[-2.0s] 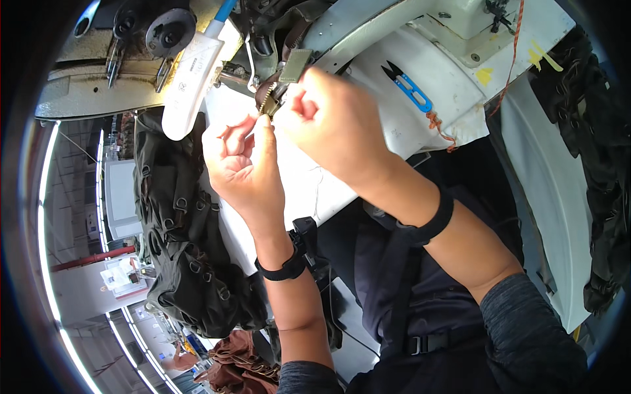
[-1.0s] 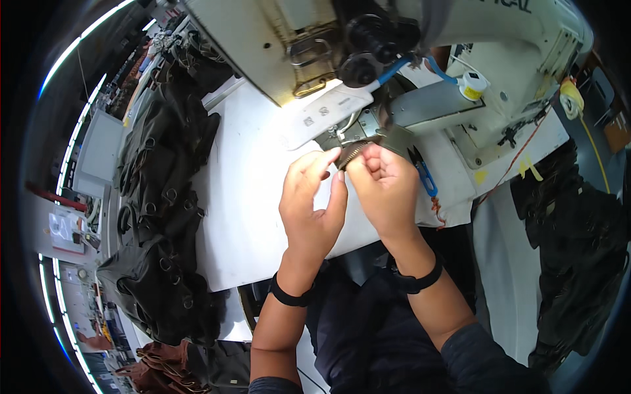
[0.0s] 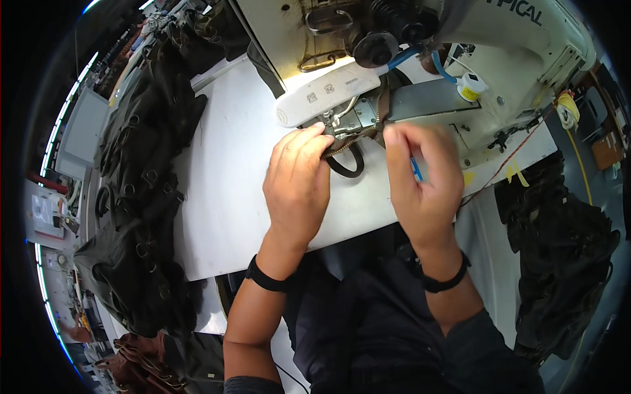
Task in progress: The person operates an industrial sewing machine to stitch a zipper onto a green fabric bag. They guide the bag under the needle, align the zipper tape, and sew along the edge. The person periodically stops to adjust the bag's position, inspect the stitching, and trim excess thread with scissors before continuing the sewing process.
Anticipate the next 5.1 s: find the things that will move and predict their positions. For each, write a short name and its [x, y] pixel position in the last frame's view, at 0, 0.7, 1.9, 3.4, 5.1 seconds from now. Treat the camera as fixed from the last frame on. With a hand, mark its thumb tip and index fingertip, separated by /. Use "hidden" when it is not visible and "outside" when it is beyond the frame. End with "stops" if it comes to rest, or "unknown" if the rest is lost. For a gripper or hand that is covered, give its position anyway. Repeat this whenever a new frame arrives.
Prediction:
green canvas zipper bag: [363, 110] [339, 121] [329, 122] [362, 123] [216, 167]
left hand: [317, 157]/[326, 137] [315, 155]/[325, 137] [313, 151]/[325, 138] [312, 154]/[312, 131] [254, 209]/[268, 190]
right hand: [382, 132]/[386, 136] [347, 105]/[358, 106] [345, 99]/[356, 98] unknown

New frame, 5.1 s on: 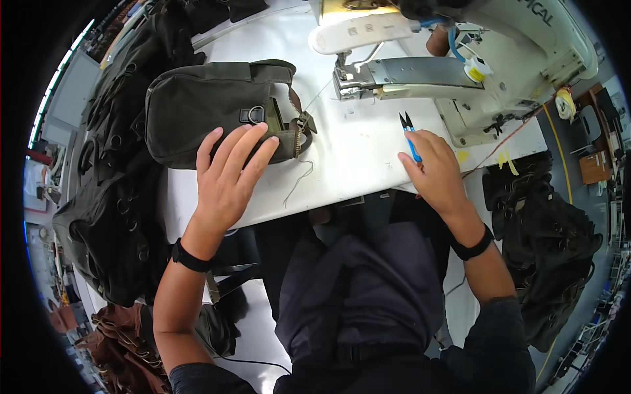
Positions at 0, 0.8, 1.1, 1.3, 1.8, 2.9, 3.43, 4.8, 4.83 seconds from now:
green canvas zipper bag: [219, 110] [219, 107] [217, 109] [220, 109] [219, 109] [219, 170] [232, 202] [248, 165] [251, 168]
blue thread snips: [412, 141] [303, 117] [303, 119] [305, 114] [314, 115] [406, 131] [400, 136] stops
left hand: [251, 159]/[272, 138] [263, 166]/[280, 141] [262, 166]/[280, 140] [261, 167]/[279, 141] [258, 169]/[276, 143] [193, 258]/[158, 222] [212, 278]/[166, 222] [187, 219]/[198, 228] [186, 228]/[198, 233]
right hand: [415, 154]/[415, 137] [322, 127]/[324, 149] [324, 127]/[324, 149] [320, 117]/[320, 141] [325, 125]/[322, 146] [404, 128]/[406, 124] [402, 134]/[401, 135] [386, 128]/[387, 130] [388, 127]/[389, 129]

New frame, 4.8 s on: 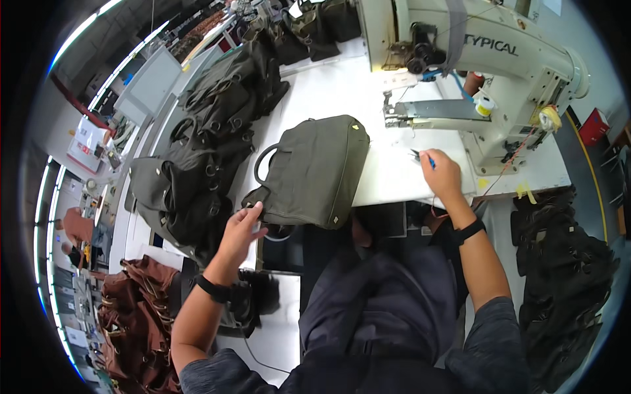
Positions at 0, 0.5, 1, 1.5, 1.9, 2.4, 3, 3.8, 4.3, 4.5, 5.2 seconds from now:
green canvas zipper bag: [315, 172] [301, 178] [293, 155] [290, 154] [285, 156] [285, 147] [320, 34] [322, 18] [314, 21] [314, 21] hidden
green canvas zipper bag: [237, 81] [237, 81] [237, 81] [237, 81] [237, 81] [237, 81] [237, 81] [237, 81] [237, 81] [227, 81] [299, 98]
blue thread snips: [427, 159] [427, 158] [422, 163] [425, 168] [432, 164] [431, 168] [429, 174] [457, 209] [442, 177] [434, 171] [429, 165]
left hand: [255, 203]/[261, 213] [260, 190]/[258, 179] [269, 227]/[257, 189] [254, 233]/[251, 202] [260, 226]/[250, 201] [255, 186]/[249, 188] [319, 38]/[311, 46] [358, 35]/[336, 13] [273, 60]/[264, 53] [246, 72]/[234, 61] [302, 68]/[278, 46]
right hand: [421, 155]/[423, 158] [422, 153]/[424, 154] [419, 158]/[422, 161] [422, 160]/[423, 161] [429, 158]/[429, 157] [427, 160]/[427, 159] [425, 167]/[424, 168] [447, 204]/[451, 210] [435, 168]/[435, 171] [429, 164]/[429, 166] [423, 158]/[427, 160]

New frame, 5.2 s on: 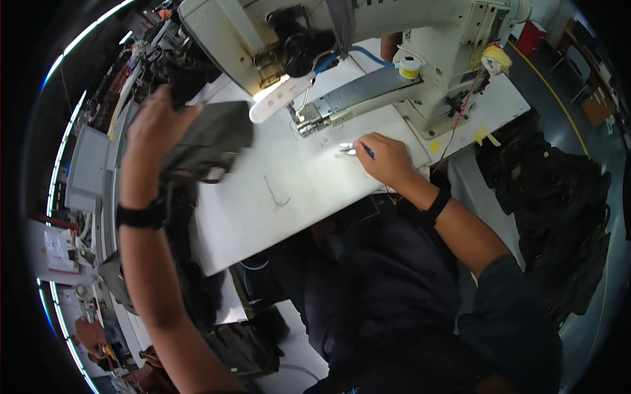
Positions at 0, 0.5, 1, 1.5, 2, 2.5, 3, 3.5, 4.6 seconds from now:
green canvas zipper bag: [205, 140] [256, 170] [253, 170] [252, 168] [252, 167] [258, 188] [260, 189] [249, 191] [245, 110]
blue thread snips: [363, 150] [358, 130] [366, 136] stops
left hand: [189, 113]/[159, 101] [288, 237]/[264, 216] [274, 238]/[266, 220] [266, 235]/[258, 219] [260, 236]/[252, 219] [264, 252]/[256, 239] [273, 268]/[267, 258] [275, 208]/[306, 219] [236, 93]/[259, 87]
right hand: [353, 147]/[358, 146] [352, 154]/[349, 136] [301, 233]/[297, 216] [329, 241]/[326, 236] [323, 243]/[315, 235] [321, 229]/[316, 229] [312, 208]/[309, 226] [300, 197]/[308, 217] [339, 103]/[337, 95]

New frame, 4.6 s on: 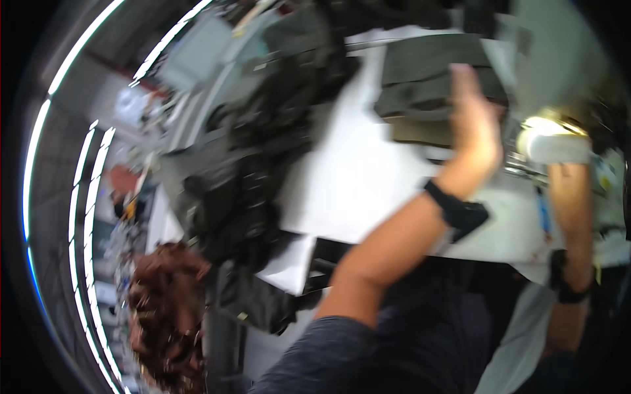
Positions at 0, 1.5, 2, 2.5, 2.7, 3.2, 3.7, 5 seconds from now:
green canvas zipper bag: [436, 89] [459, 77] [432, 93] [426, 105] [456, 117] [432, 103] [443, 113] [441, 124]
left hand: [450, 68]/[466, 77] [482, 53]/[505, 72] [458, 65]/[476, 71] [460, 67]/[470, 63] [458, 57]/[464, 52] [453, 67]/[466, 62] [453, 110]/[475, 102] [477, 122]/[501, 118]
right hand: [538, 157]/[539, 147] [552, 141]/[551, 137] [522, 126]/[522, 122] [511, 123]/[510, 116] [503, 116]/[502, 110] [513, 119]/[514, 121] [516, 146]/[524, 144] [520, 137]/[527, 145]

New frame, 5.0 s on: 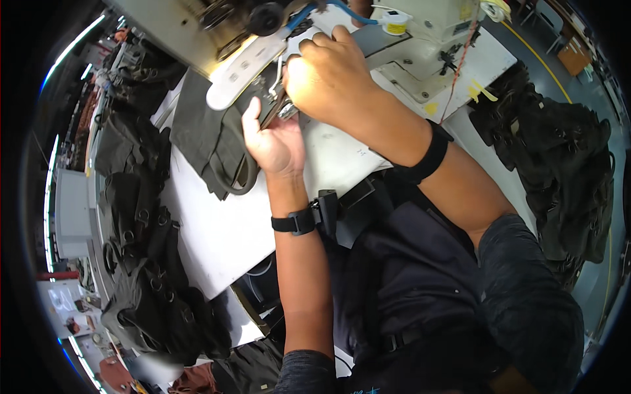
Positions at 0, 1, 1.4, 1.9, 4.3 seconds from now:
left hand: [248, 100]/[266, 78] [264, 114]/[277, 105] [267, 116]/[275, 107] [266, 118]/[275, 108] [270, 136]/[275, 111]
right hand: [290, 76]/[303, 75] [276, 78]/[291, 62] [285, 78]/[306, 64] [280, 79]/[301, 65] unknown

